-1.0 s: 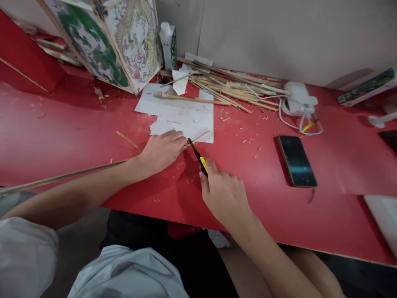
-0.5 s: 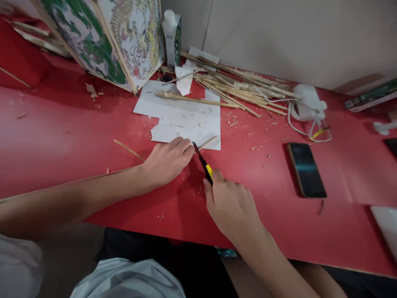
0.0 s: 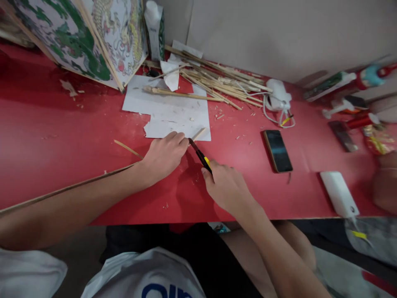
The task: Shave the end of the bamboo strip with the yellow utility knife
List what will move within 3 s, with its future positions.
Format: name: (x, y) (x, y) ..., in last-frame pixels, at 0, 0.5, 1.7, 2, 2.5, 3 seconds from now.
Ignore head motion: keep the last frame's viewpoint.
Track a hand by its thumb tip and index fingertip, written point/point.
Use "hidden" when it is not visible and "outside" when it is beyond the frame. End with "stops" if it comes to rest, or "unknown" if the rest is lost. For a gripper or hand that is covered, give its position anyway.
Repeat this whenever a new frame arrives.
yellow and black utility knife: (204, 160) (201, 161) (197, 165) stops
long bamboo strip: (99, 177) (90, 181) (92, 182) stops
right hand: (205, 170)/(208, 171) (204, 171)/(206, 171) (197, 177)/(201, 178) (199, 176)/(202, 177) (198, 175)/(202, 177) (199, 181)/(204, 183)

